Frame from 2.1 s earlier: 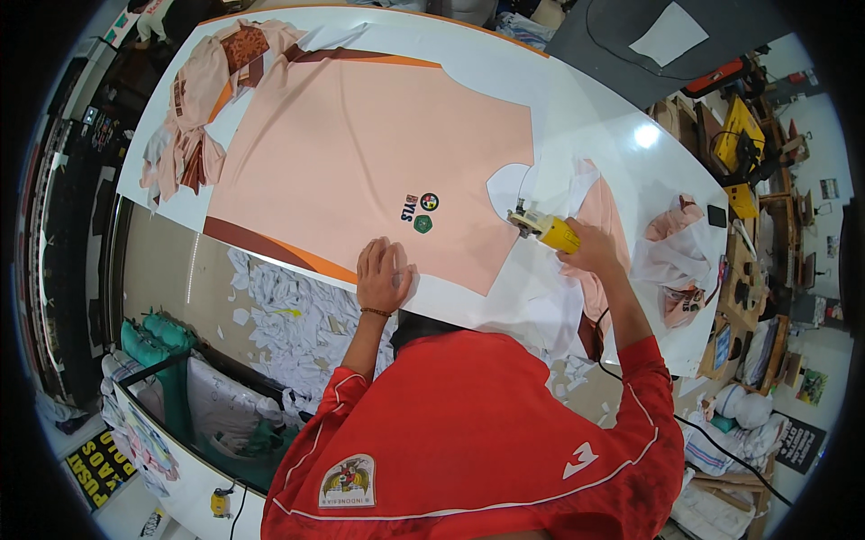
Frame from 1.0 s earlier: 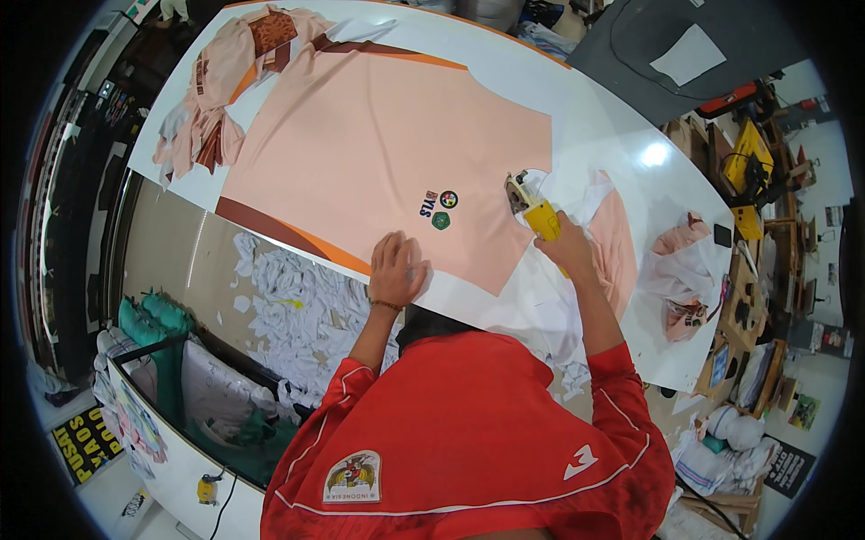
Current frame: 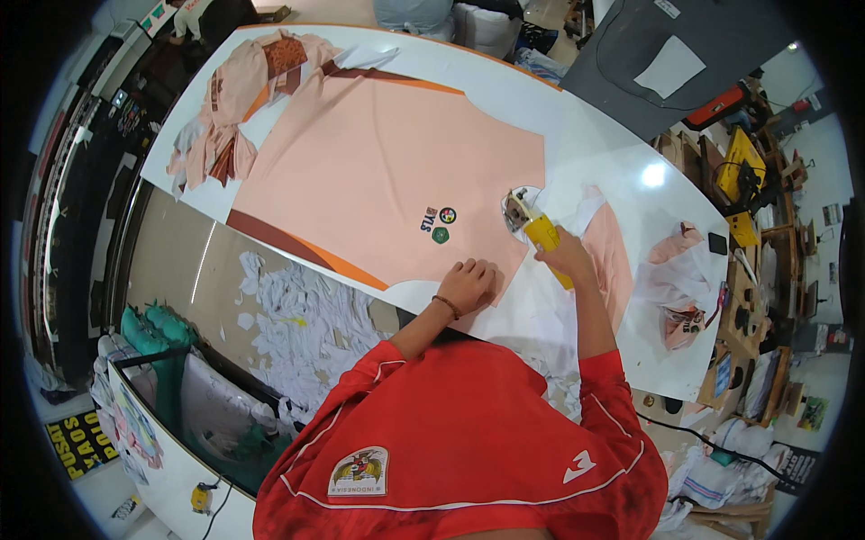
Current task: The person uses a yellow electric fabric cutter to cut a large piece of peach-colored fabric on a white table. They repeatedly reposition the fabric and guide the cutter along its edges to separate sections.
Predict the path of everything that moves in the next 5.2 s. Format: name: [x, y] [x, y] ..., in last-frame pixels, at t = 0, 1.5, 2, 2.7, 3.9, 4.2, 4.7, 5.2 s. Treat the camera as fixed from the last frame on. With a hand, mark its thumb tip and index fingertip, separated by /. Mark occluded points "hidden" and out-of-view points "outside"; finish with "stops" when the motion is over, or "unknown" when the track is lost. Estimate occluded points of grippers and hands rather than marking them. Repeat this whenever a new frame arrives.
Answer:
yellow electric fabric cutter: [535, 227] [491, 268] [502, 243] [519, 224] [538, 225] [544, 220] [535, 249] [534, 273]
large peach jersey fabric panel: [389, 186] [383, 167] [380, 166] [379, 168] hidden hidden [373, 170] [370, 171]
left hand: [490, 288]/[491, 272] [406, 211]/[401, 175] stops
right hand: [538, 258]/[553, 236] [471, 287]/[503, 286] [480, 259]/[508, 264] [495, 233]/[521, 246] [513, 228]/[538, 245] [519, 223]/[543, 240] [510, 258]/[537, 266] [525, 298]/[548, 288]

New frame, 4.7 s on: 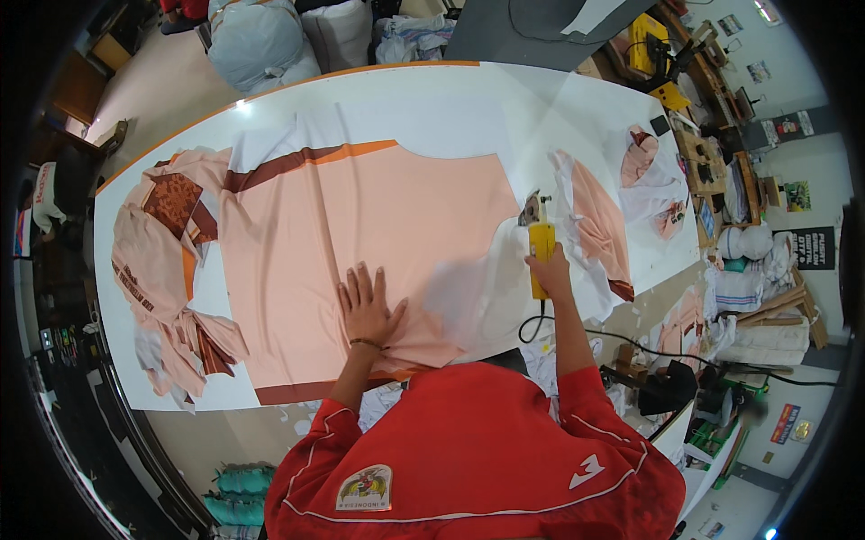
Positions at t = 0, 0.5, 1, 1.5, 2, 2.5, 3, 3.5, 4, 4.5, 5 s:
yellow electric fabric cutter: [541, 238] [558, 262] [571, 251] [580, 254] [575, 262] [567, 279] [556, 271] [549, 234] [549, 188] [625, 224] [620, 164]
large peach jersey fabric panel: [359, 259] [360, 265] [368, 273] [373, 278] [370, 274] [369, 273] [367, 272] [366, 269] [369, 269] [368, 266] [386, 254]
left hand: [404, 302]/[377, 269] [391, 312]/[367, 284] [398, 349]/[372, 340] [420, 358]/[395, 355] [421, 356]/[399, 351] [430, 314]/[422, 305] [427, 309]/[422, 302] [424, 305]/[421, 298] [462, 300]/[459, 291] [526, 305]/[529, 281] [472, 359]/[473, 355]
right hand: [528, 259]/[548, 249] [557, 284]/[568, 262] [552, 256]/[552, 229] [548, 242]/[541, 215] [545, 255]/[540, 227] [533, 287]/[547, 272] [532, 280]/[545, 269] [524, 245]/[539, 234] [517, 200]/[529, 194] [585, 233]/[581, 229] [559, 158]/[552, 163]

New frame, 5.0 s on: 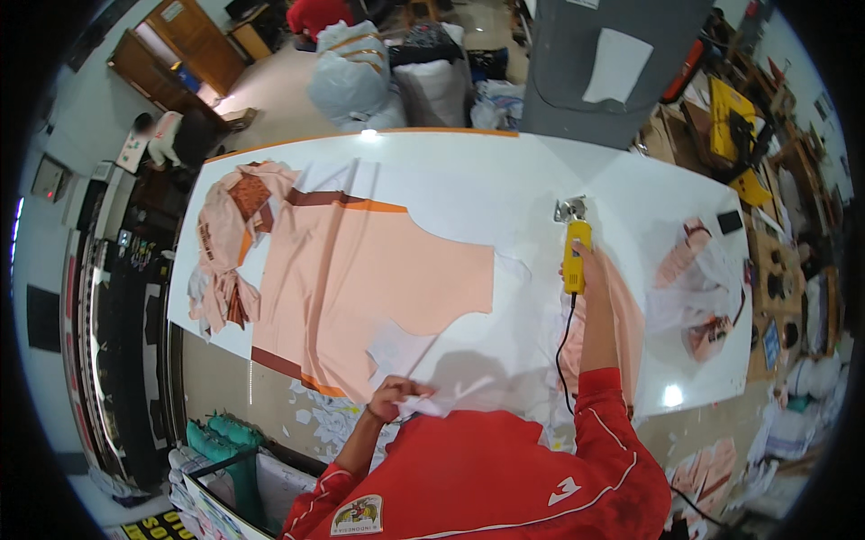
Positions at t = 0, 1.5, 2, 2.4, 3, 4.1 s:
yellow electric fabric cutter: [576, 244] [619, 258] stops
large peach jersey fabric panel: [368, 286] [362, 316] [350, 341] [333, 316] [340, 330] [356, 233]
left hand: [405, 401]/[412, 400] [433, 397]/[434, 385] [324, 328]/[322, 317] [388, 362]/[381, 349] [215, 307]/[207, 281] [244, 318]/[244, 299]
right hand: [573, 242]/[571, 247] [515, 345]/[513, 337] [597, 301]/[605, 289] [411, 353]/[409, 329] [564, 269]/[577, 257] [585, 268]/[577, 243]

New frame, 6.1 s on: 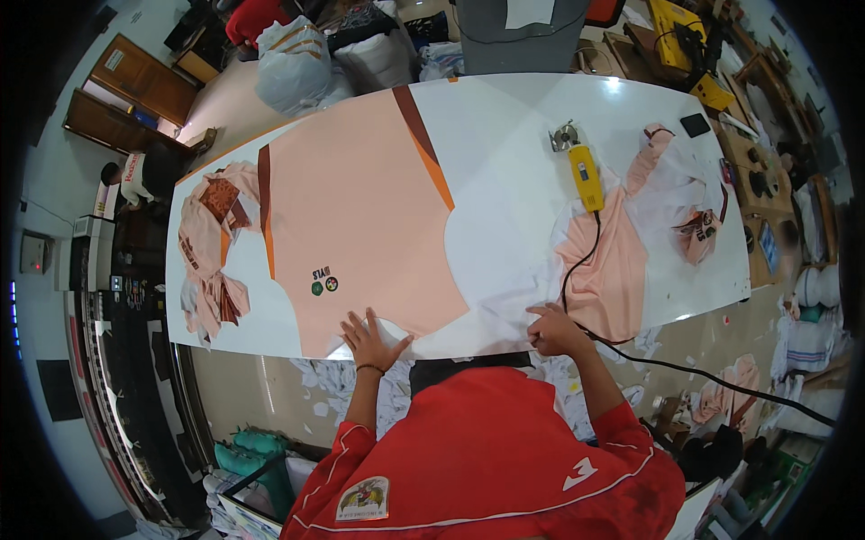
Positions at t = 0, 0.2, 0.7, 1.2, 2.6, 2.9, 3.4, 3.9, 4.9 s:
yellow electric fabric cutter: [580, 167] [580, 167] [580, 167] [574, 156] [458, 396] [454, 400] [454, 390] stops
left hand: [410, 339]/[366, 309] [401, 331]/[362, 313] [383, 337]/[343, 330] [361, 322]/[324, 315] [314, 314]/[286, 308] [298, 306]/[277, 306] stops
right hand: [537, 342]/[529, 331] [510, 314]/[508, 287] [519, 282]/[523, 263] [572, 173]/[589, 169] [489, 403]/[509, 367] [488, 403]/[507, 366] [487, 395]/[508, 357] stops

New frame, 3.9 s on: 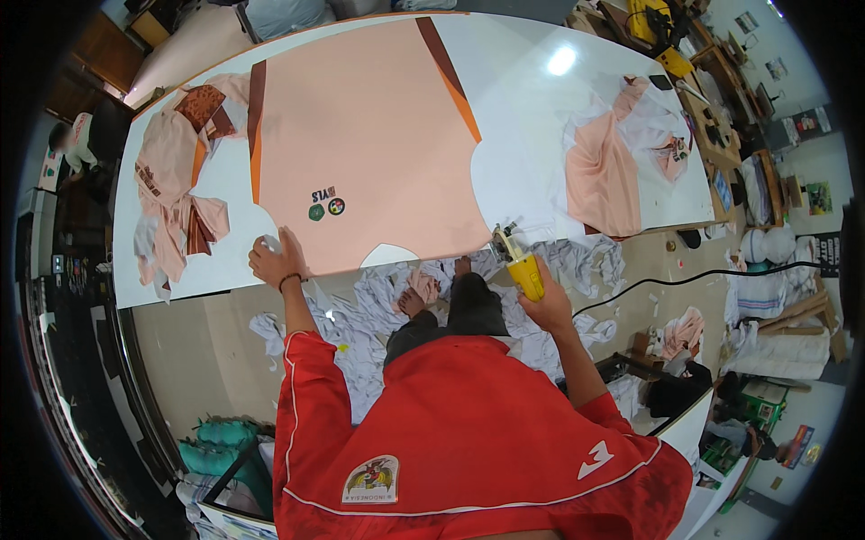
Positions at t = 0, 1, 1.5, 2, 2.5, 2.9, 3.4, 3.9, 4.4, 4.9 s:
yellow electric fabric cutter: [522, 267] [524, 266] [524, 257] [513, 238] [498, 205] [495, 181] [502, 163] [518, 174] [532, 207] [511, 247]
right hand: [521, 295]/[539, 254] [526, 292]/[541, 252] [526, 287]/[541, 245] [516, 268]/[530, 228] [495, 232]/[517, 196] [485, 205]/[515, 178] [485, 179]/[519, 165] [509, 192]/[525, 188] [531, 236]/[547, 223] [507, 277]/[529, 258]

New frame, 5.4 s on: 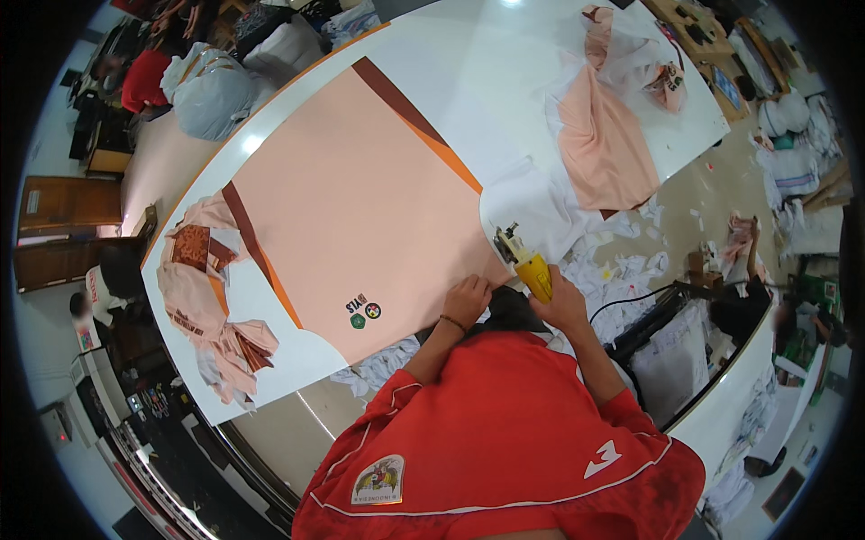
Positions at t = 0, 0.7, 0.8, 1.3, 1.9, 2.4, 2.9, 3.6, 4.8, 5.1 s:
yellow electric fabric cutter: [527, 267] [519, 247] [516, 245] [514, 238] [511, 227] [514, 214] [526, 206] [489, 161] [391, 50] [431, 73]
left hand: [492, 288]/[487, 285] [477, 291]/[475, 286] [452, 283]/[450, 278] [392, 257]/[389, 257] [392, 257]/[390, 258] [391, 255]/[389, 257] [394, 259]/[384, 259] [391, 259]/[380, 256] [397, 264]/[381, 261] [397, 261]/[383, 258]
right hand: [532, 296]/[549, 270] [520, 275]/[539, 254] [515, 272]/[536, 252] [510, 266]/[534, 250] [501, 252]/[527, 242] [503, 239]/[529, 230] [526, 233]/[549, 213] [496, 188]/[514, 167] [389, 67]/[408, 50] [432, 92]/[448, 81]

